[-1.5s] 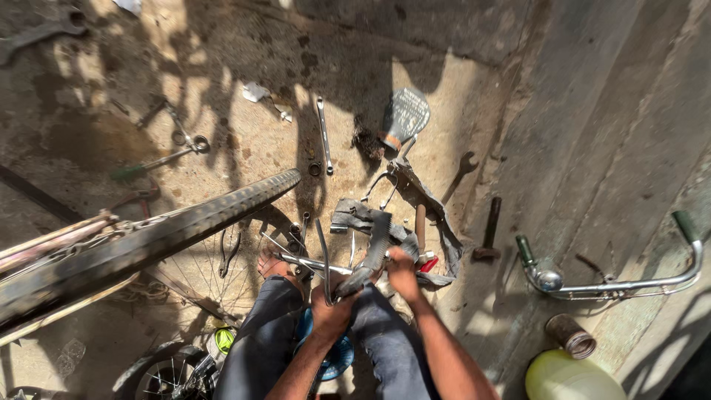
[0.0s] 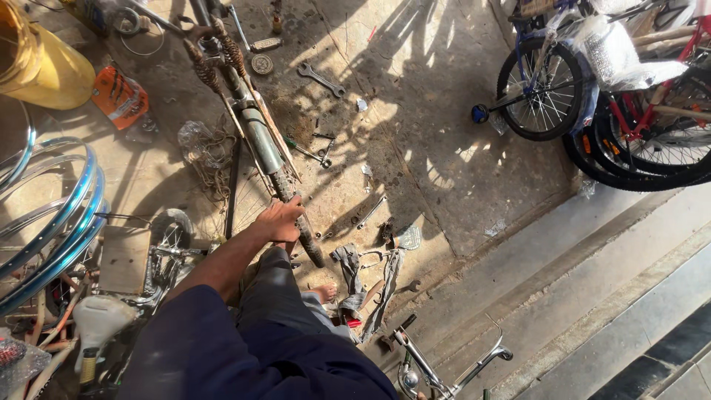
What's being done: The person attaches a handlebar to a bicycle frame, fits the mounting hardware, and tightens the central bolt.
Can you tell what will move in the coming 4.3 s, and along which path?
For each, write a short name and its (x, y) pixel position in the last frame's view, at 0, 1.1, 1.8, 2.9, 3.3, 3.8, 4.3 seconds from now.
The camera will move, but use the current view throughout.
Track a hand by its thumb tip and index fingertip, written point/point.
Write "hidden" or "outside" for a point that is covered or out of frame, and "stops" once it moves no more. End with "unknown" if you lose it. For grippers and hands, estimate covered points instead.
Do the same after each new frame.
chrome handlebar with black grips: (447, 391) (471, 301) (358, 31) outside outside outside outside
old green bicycle: (228, 78) (236, 65) (210, 30) (209, 38) (210, 33) (220, 43) (229, 45)
long dark metal bar: (233, 183) (187, 178) hidden hidden hidden outside outside
left hand: (291, 233)/(301, 216) (201, 188)/(199, 183) (214, 43)/(208, 35) outside outside (216, 42)/(204, 30) (215, 51)/(213, 33)
right hand: (426, 374)/(433, 383) (439, 297)/(455, 304) (372, 44)/(379, 33) outside outside outside outside

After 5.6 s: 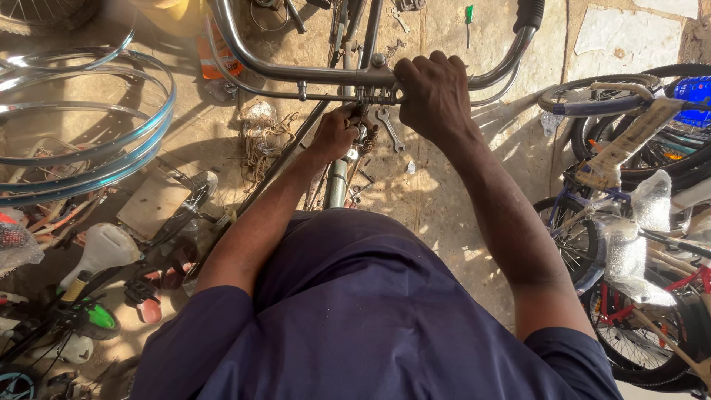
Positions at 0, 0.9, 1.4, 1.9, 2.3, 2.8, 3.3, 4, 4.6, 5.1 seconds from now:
chrome handlebar with black grips: (375, 78) (379, 50) (375, 55) (367, 82) (377, 63) (373, 62) (376, 70) (388, 74) (380, 89) (381, 88)
old green bicycle: (355, 117) (356, 109) (355, 115) (354, 120) (354, 126) (356, 122) (355, 127) (354, 133) stops
left hand: (352, 131)/(366, 122) (352, 138)/(365, 123) (351, 134)/(366, 125) (352, 131)/(366, 120) (351, 135)/(366, 124) (354, 129)/(365, 123) (353, 128)/(359, 118) (270, 45)/(287, 34) (312, 93)/(312, 89) (298, 57)/(301, 54)
right hand: (413, 76)/(407, 84) (408, 75)/(405, 76) (400, 76)/(401, 76) (402, 76)/(404, 85) (415, 68)/(406, 69) (406, 81)/(401, 79) (410, 66)/(406, 74) (418, 66)/(416, 78) (414, 69)/(417, 78) (413, 116)/(418, 105)

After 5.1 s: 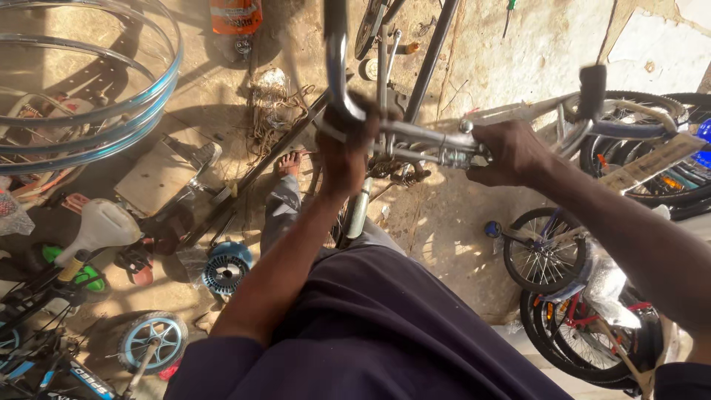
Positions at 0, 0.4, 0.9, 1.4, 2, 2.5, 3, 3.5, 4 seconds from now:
chrome handlebar with black grips: (450, 140) (443, 130) (446, 134) (447, 142) (439, 138) (449, 146) (446, 144) (427, 138) (446, 146)
left hand: (376, 110)/(375, 100) (382, 54)/(388, 43) (375, 94)/(380, 91) (366, 120)/(367, 109) (321, 86)/(348, 77) (319, 83)/(346, 74) (328, 84)/(335, 71) (347, 42)/outside (345, 47)/(323, 23)
right hand: (469, 162)/(477, 151) (452, 179)/(468, 166) (460, 158)/(475, 153) (455, 156)/(469, 147) (441, 77)/(434, 84) (457, 71)/(447, 78) (539, 49)/(525, 66) (422, 73)/(421, 77) (654, 55)/(620, 39)

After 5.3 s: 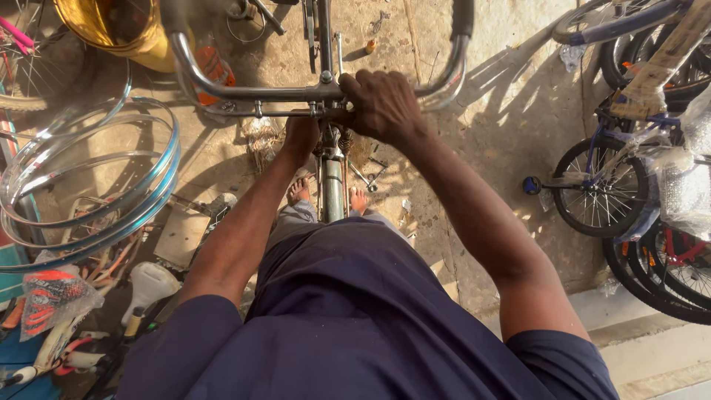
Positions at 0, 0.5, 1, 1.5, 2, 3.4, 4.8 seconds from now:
chrome handlebar with black grips: (324, 93) (322, 98) (327, 96) (334, 95) (332, 98) (308, 106) (356, 109)
left hand: (321, 120)/(325, 127) (314, 114)/(325, 122) (326, 141)/(322, 117) (332, 143)/(333, 133) (233, 105)/(248, 82) (223, 105)/(226, 96) (312, 78)/(334, 111)
right hand: (323, 123)/(351, 99) (325, 127)/(342, 97) (323, 129)/(341, 99) (348, 116)/(355, 97) (352, 139)/(359, 106) (370, 129)/(374, 110) (374, 124)/(361, 100)

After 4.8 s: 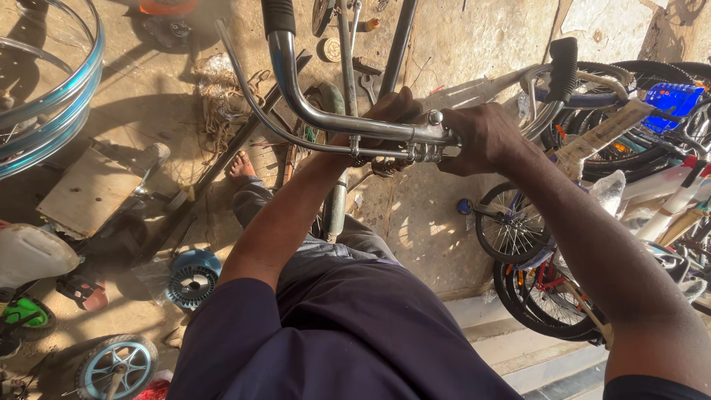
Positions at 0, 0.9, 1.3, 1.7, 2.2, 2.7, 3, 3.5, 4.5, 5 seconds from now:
chrome handlebar with black grips: (428, 134) (418, 130) (421, 130) (407, 129) (417, 124) (418, 129) (411, 127) (416, 116) (424, 125) (424, 125)
old green bicycle: (375, 139) (374, 136) (375, 144) (375, 144) (375, 144) (375, 144) (375, 144) (375, 144) (366, 133) (316, 126)
left hand: (406, 88)/(404, 128) (383, 96)/(399, 121) (244, 110)/(296, 88) (262, 81)/(292, 82) (288, 4)/(319, 28) outside/(317, 26) (260, 47)/(293, 73) (245, 39)/(290, 59) (390, 81)/(405, 85) (288, 217)/(293, 215)
right hand: (443, 157)/(440, 127) (428, 150)/(448, 133) (437, 169)/(443, 133) (438, 161)/(436, 140) (445, 165)/(446, 150) (449, 160)/(447, 150) (452, 136)/(449, 130) (447, 133)/(459, 127) (338, 347)/(343, 343) (369, 357)/(368, 355)

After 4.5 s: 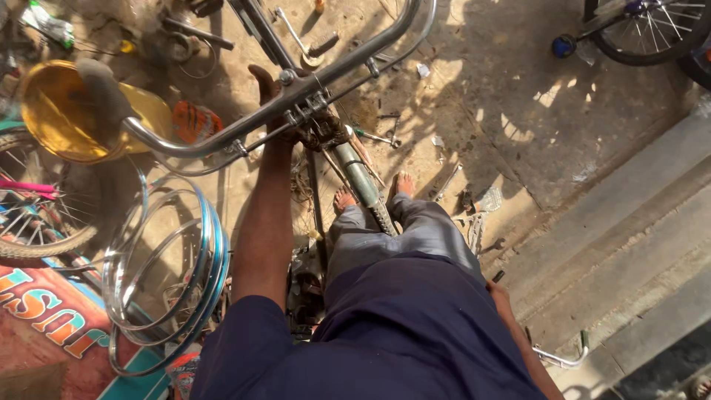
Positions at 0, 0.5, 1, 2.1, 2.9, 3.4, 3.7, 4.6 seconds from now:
chrome handlebar with black grips: (298, 91) (298, 91) (298, 91) (298, 91) (312, 85) (258, 106) (223, 144) (319, 97)
old green bicycle: (314, 120) (300, 140) (307, 135) (309, 133) (367, 119) (324, 131) (329, 127) outside
small steel spanner: hidden (519, 275) (500, 328) (496, 306) (568, 192) (578, 196) (611, 157) outside
left hand: (277, 79)/(298, 65) (322, 220)/(331, 214) (324, 195)/(333, 192) (302, 165)/(311, 174) (305, 82)/(289, 81) (231, 86)/(228, 96) (249, 83)/(248, 104) (326, 52)/(316, 48)
right hand: (472, 284)/(478, 278) (511, 278)/(511, 276) (493, 330)/(495, 333) (489, 308)/(490, 304) (558, 197)/(558, 197) (572, 198)/(567, 198) (600, 156)/(595, 156) outside

